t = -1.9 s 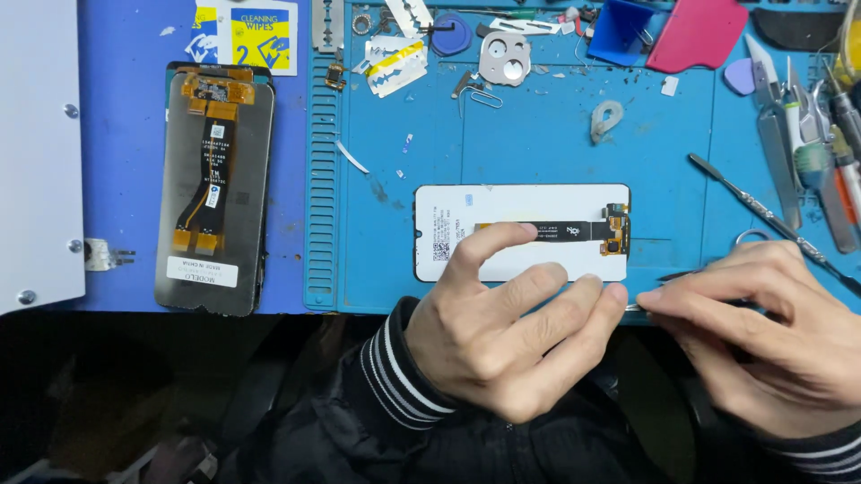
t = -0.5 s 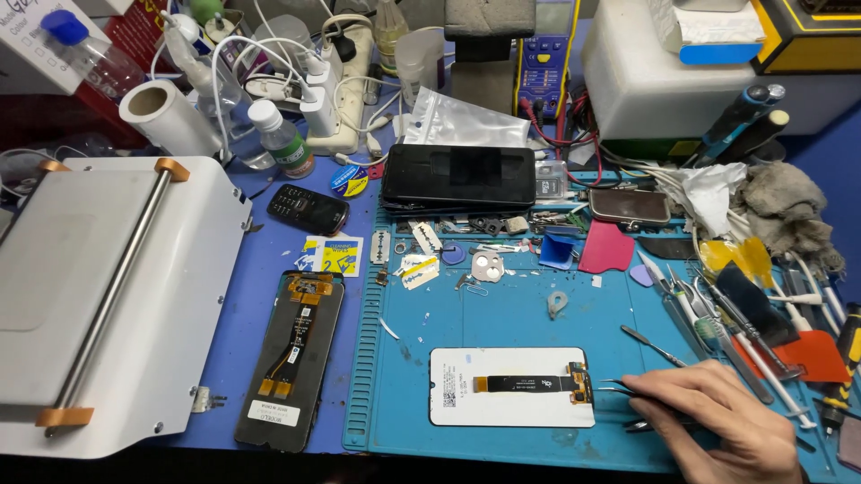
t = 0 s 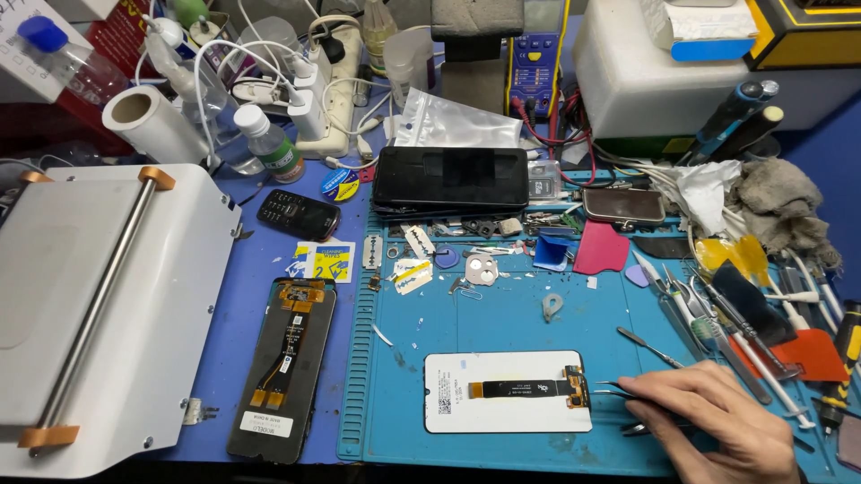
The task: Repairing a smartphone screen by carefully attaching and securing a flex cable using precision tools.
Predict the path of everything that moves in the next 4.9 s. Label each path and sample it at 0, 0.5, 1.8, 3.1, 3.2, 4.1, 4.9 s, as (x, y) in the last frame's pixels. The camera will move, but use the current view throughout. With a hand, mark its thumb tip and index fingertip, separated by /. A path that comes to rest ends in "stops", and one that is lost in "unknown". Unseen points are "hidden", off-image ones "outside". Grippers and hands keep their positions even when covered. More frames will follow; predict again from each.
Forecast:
black curved-tip tweezers: (657, 403) (654, 389) (599, 406) (608, 408) (608, 408) (608, 409) (600, 407)
right hand: (628, 396)/(621, 374) (622, 377)/(620, 361) (600, 408)/(588, 397) (605, 413)/(601, 396) (604, 412)/(600, 396) stops

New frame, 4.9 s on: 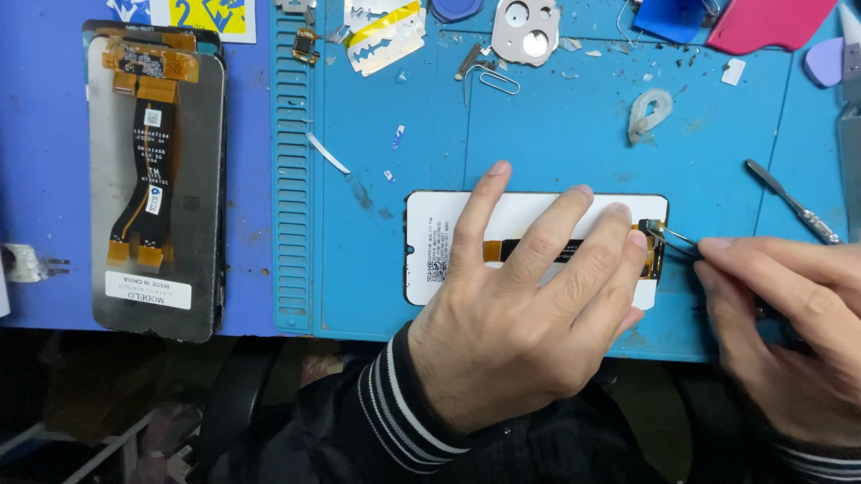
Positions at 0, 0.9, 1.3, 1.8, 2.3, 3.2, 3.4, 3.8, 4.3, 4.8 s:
black curved-tip tweezers: (713, 258) (708, 265) (707, 264) (704, 270) (706, 269) (752, 270) (751, 260) (762, 262) (780, 262) (780, 263)
right hand: (705, 257)/(716, 245) (703, 259)/(711, 255) (704, 266)/(718, 258) (699, 263)/(708, 262) (704, 264)/(712, 262) (726, 274)/(743, 244) (746, 265)/(741, 240) (728, 259)/(738, 226) (731, 255)/(721, 232) (729, 252)/(722, 230)

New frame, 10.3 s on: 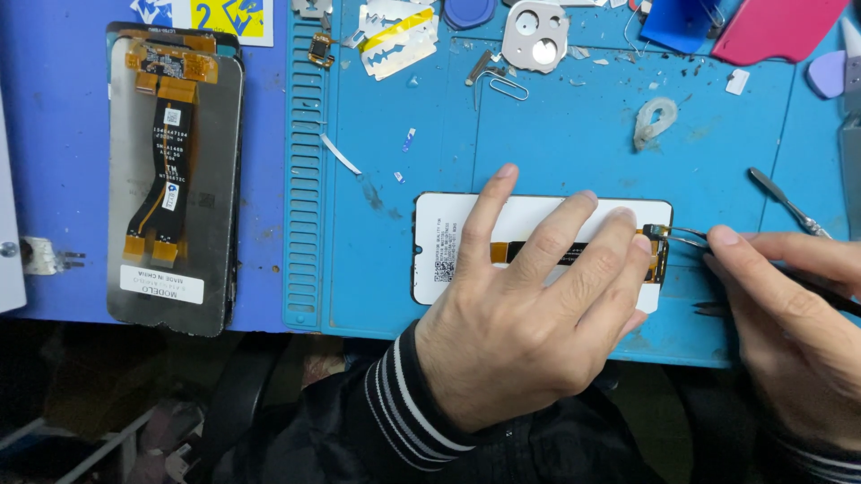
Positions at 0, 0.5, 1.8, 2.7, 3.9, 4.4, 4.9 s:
black curved-tip tweezers: (780, 268) (782, 266) (750, 243) (825, 280) (748, 248) (741, 251) (738, 250)
left hand: (655, 284)/(636, 244) (653, 282)/(636, 243) (715, 292)/(675, 231) (670, 298)/(663, 243) (667, 271)/(651, 235) (663, 263)/(645, 237) (660, 271)/(642, 240)
right hand: (727, 257)/(718, 237) (726, 254)/(724, 235) (675, 292)/(683, 210) (758, 248)/(749, 231) (738, 238)/(736, 228) (740, 236)/(735, 228) (741, 246)/(735, 230)

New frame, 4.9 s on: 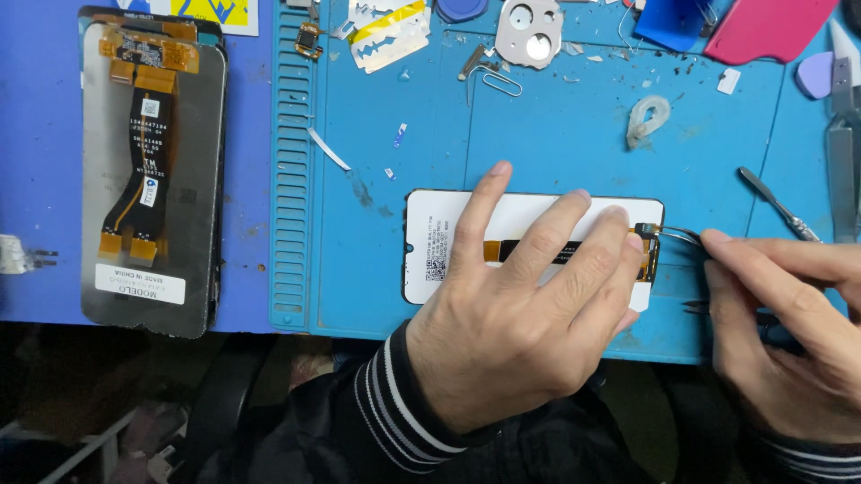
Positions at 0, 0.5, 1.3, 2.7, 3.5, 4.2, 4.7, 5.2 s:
black curved-tip tweezers: (718, 254) (715, 253) (715, 253) (715, 251) (719, 254) (764, 269) (772, 261) (772, 261)
flat metal pry spatula: (803, 231) (803, 231) (803, 231) (803, 231) (803, 231) (803, 231) (791, 233) (783, 233)
left hand: (643, 279)/(627, 249) (643, 279)/(625, 248) (644, 279)/(625, 246) (643, 279)/(626, 245) (644, 276)/(626, 247) (644, 278)/(627, 247) (645, 297)/(632, 250) (638, 296)/(626, 259)
right hand: (721, 249)/(715, 235) (716, 243)/(711, 231) (717, 252)/(712, 240) (713, 247)/(711, 238) (717, 255)/(717, 236) (740, 258)/(744, 227) (800, 250)/(804, 219) unknown

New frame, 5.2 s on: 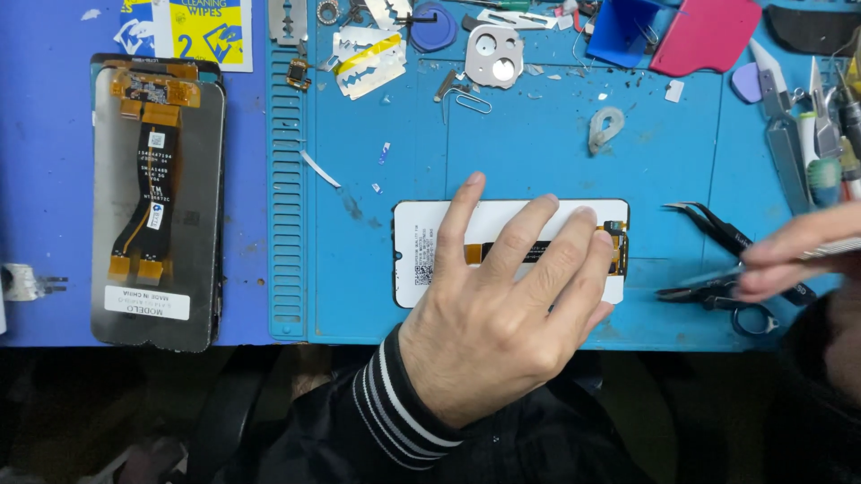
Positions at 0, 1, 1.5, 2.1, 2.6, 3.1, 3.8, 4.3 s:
flat metal pry spatula: (752, 218) (726, 215) (720, 215) (722, 213) (721, 211) (737, 207) (720, 209) (721, 209)
left hand: (614, 281)/(598, 245) (610, 261)/(598, 239) (613, 271)/(600, 240) stops

